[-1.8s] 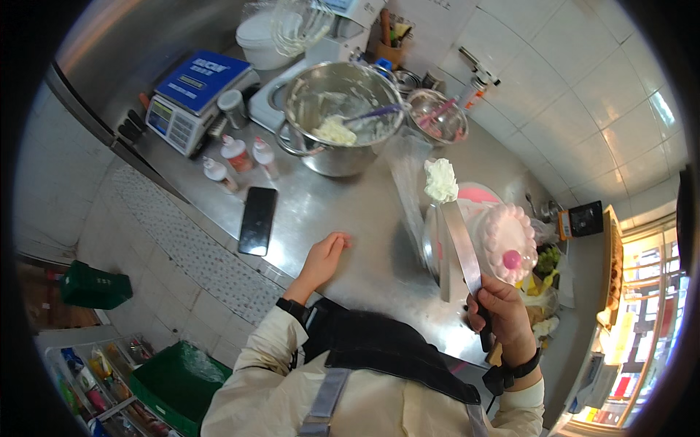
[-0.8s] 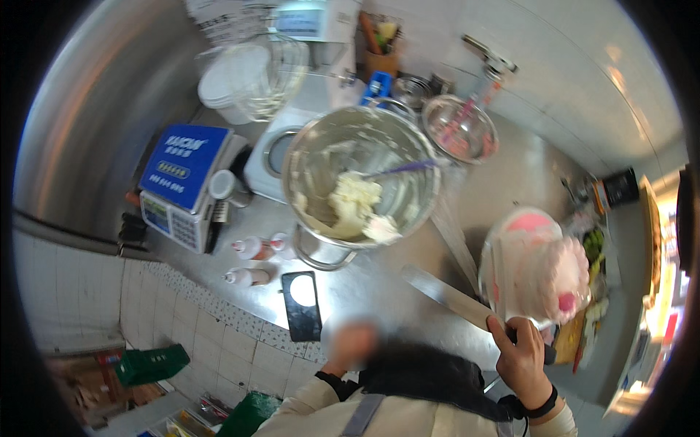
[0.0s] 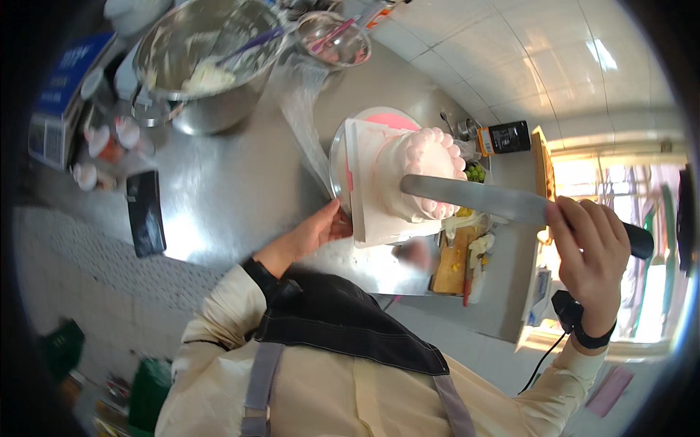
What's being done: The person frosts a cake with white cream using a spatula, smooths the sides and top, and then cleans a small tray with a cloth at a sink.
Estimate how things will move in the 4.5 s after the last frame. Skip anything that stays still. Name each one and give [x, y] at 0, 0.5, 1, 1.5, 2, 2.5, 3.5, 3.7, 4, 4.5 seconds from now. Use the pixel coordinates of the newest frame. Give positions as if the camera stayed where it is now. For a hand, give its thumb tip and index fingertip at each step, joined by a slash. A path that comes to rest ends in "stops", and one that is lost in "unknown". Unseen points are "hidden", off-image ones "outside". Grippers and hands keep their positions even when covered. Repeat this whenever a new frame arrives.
long metal icing spatula with black handle: [523, 208] [460, 152] [465, 178] [467, 191] [439, 204] [269, 95] [449, 264] [454, 258] [467, 252] [482, 314]
pink frosted cake on square white board: [413, 177] [408, 180] [407, 176] [403, 168] [409, 159] [418, 160] stops
round metal turntable with pink top: [377, 164] [377, 170] [380, 175] [380, 176] [387, 185] stops
clear ball cake topper: hidden [430, 145] [430, 145] [430, 145] [430, 145] [430, 145] [419, 129] [420, 132] [464, 135] [457, 252]
left hand: [334, 198]/[358, 210] [337, 203]/[364, 207] [320, 178]/[354, 187] [315, 185]/[350, 199] [306, 189]/[340, 197] [304, 219]/[318, 213] [433, 143]/[444, 118] [428, 149]/[439, 124] [481, 150]/[460, 120] [457, 261]/[459, 242]
right hand: [564, 228]/[562, 206] [491, 158]/[482, 148] [493, 184]/[487, 177] [493, 201]/[485, 187] [509, 222]/[484, 201] [313, 152]/[294, 116] [453, 289]/[464, 276] [456, 285]/[467, 273] [465, 284]/[476, 273] [464, 323]/[472, 316]

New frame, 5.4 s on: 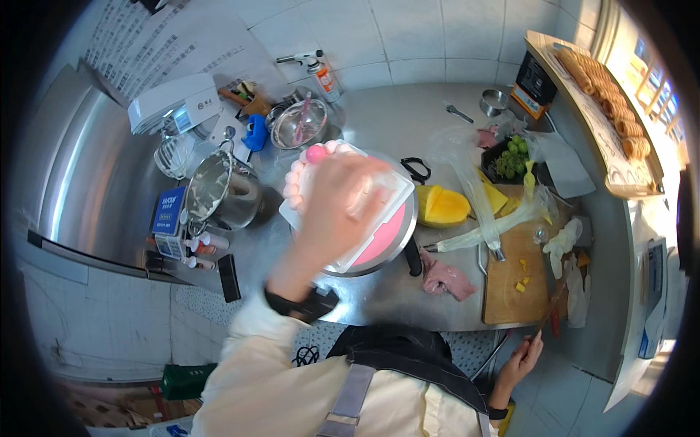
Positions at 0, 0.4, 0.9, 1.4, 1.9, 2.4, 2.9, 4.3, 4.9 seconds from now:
long metal icing spatula with black handle: [547, 316] [533, 270] [542, 272] [552, 288] [563, 320] [553, 287] [522, 270] [476, 305] [476, 305]
pink ball cake topper: [316, 154] [316, 152] [313, 153] [367, 199] [508, 241] [519, 236] stops
small steel bowl with pink cream: [300, 123] [300, 123] [300, 123] [300, 123] [300, 123] [300, 123] [300, 123] [188, 248] [174, 305]
pink silicone spatula: [303, 118] [303, 118] [303, 118] [303, 118] [303, 118] [303, 118] [303, 118] [303, 118] [306, 255]
left hand: [378, 191]/[387, 171] [316, 162]/[316, 143] [309, 163]/[305, 144] [364, 212]/[353, 182] [509, 242]/[505, 244] [340, 305]/[350, 301] [279, 161]/[285, 157] [186, 293]/[189, 289] [180, 328]/[186, 331]
right hand: [525, 344]/[537, 329] [519, 302]/[526, 285] [526, 311]/[536, 294] [529, 314]/[536, 302] [535, 348]/[536, 340] [537, 315]/[539, 306] [510, 294]/[510, 278] [490, 258]/[497, 241] [220, 297]/[215, 281]

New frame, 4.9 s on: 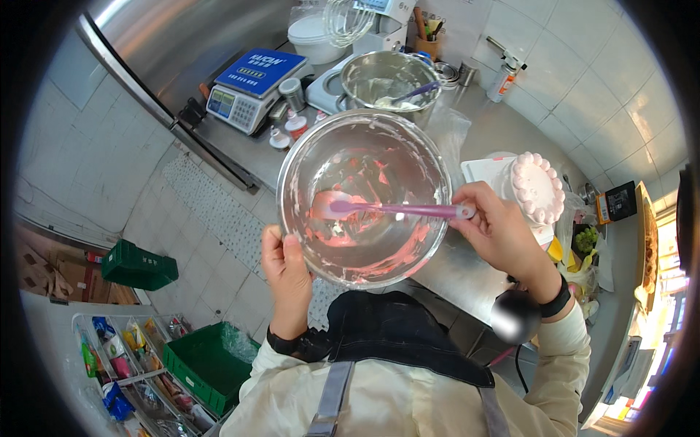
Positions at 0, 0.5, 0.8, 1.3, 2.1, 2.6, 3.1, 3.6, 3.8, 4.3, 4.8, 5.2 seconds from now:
small steel bowl with pink cream: [364, 199] [406, 227] [483, 254] [557, 361] [553, 386] [549, 409] [548, 410] [564, 392] [568, 399] [549, 419] [516, 421] outside
pink silicone spatula: [388, 209] [402, 218] [438, 257] [493, 320] [517, 338] [535, 362] [478, 363] [487, 387] [483, 413] [472, 403] outside outside
left hand: [289, 232]/[294, 240] [338, 261]/[317, 253] [395, 273]/[375, 261] [494, 367]/[481, 346] [503, 383]/[500, 367] [510, 405]/[507, 391] [508, 412]/[500, 401] [529, 391]/[523, 383] [532, 402]/[525, 392] [522, 416]/[522, 405] [523, 412]/[520, 407] outside
right hand: [454, 227]/[458, 205] [482, 234]/[478, 227] [539, 305]/[543, 309] [530, 403]/[535, 398] [542, 435]/[550, 431] outside [478, 425]/[481, 420] outside outside outside outside outside

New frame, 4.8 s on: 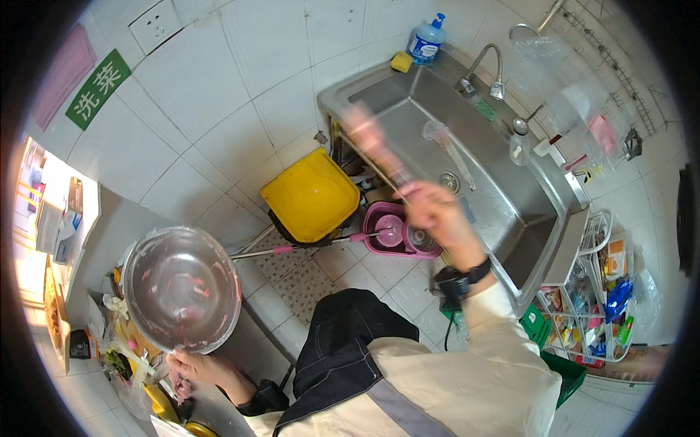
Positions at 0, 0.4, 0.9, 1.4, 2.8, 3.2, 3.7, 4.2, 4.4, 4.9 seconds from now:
long metal icing spatula with black handle: [177, 371] [177, 371] [177, 371] [177, 371] [177, 371] [173, 364] [157, 368] [150, 427] [153, 431] outside
small steel bowl with pink cream: [182, 291] [215, 245] [171, 367] outside outside outside stops
pink silicone spatula: [388, 166] [497, 191] [191, 305] [217, 415] outside stops
left hand: [175, 351]/[180, 348] [186, 318]/[195, 319] [203, 416]/[211, 418] outside outside outside outside outside outside outside
right hand: [420, 195]/[402, 194] [500, 210]/[499, 200] [244, 263]/[229, 264] [212, 371]/[202, 385] outside [178, 357]/[172, 356] [158, 354]/[155, 356] [141, 410]/[139, 414] [144, 414]/[142, 417] [154, 427]/[153, 427]

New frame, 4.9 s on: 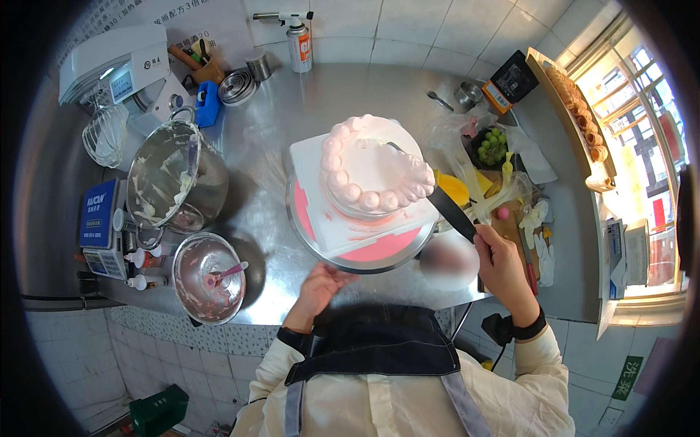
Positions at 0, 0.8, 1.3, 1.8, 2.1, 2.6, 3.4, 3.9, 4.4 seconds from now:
long metal icing spatula with black handle: [448, 210] [422, 245] [303, 285] [255, 295] [298, 303] [459, 228] [448, 227] [451, 229] [445, 221]
pink frosted cake on square white board: [369, 174] [363, 188] [366, 186] [366, 186] [366, 186] [366, 186] [375, 189] [380, 178] [363, 174]
left hand: [332, 279]/[343, 255] [325, 283]/[326, 250] [319, 313]/[321, 291] [235, 324]/[226, 306] [232, 327]/[223, 306] [307, 285]/[322, 267] [320, 274]/[324, 244] [308, 263]/[308, 238] [312, 264]/[312, 241]
right hand: [478, 242]/[477, 235] [449, 270]/[439, 270] [343, 302]/[333, 307] [296, 299]/[268, 294] [344, 312]/[313, 304] [507, 259]/[496, 242] [481, 273]/[474, 255] [479, 272]/[470, 260] [473, 265]/[467, 249]

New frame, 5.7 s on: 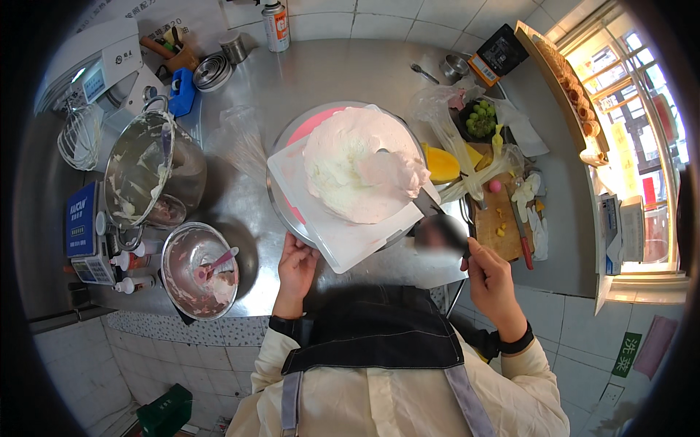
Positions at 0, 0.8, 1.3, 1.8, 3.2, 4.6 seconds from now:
long metal icing spatula with black handle: [432, 210] [237, 297] [316, 293] [473, 171] [377, 94] [450, 163]
pink frosted cake on square white board: [354, 170] [355, 174] [355, 174] [355, 170] [344, 159] [347, 154]
round metal turntable with pink top: [345, 180] [313, 203] [313, 203] [343, 191] [339, 183] [330, 196]
left hand: [306, 254]/[301, 225] [281, 315]/[276, 290] [240, 323]/[236, 299] [300, 248]/[338, 237] [288, 245]/[325, 234] [284, 255]/[320, 237]
right hand: [473, 260]/[465, 239] [290, 301]/[258, 295] [361, 305]/[328, 300] [509, 211]/[500, 192] [431, 86]/[410, 80] [503, 145]/[479, 145]

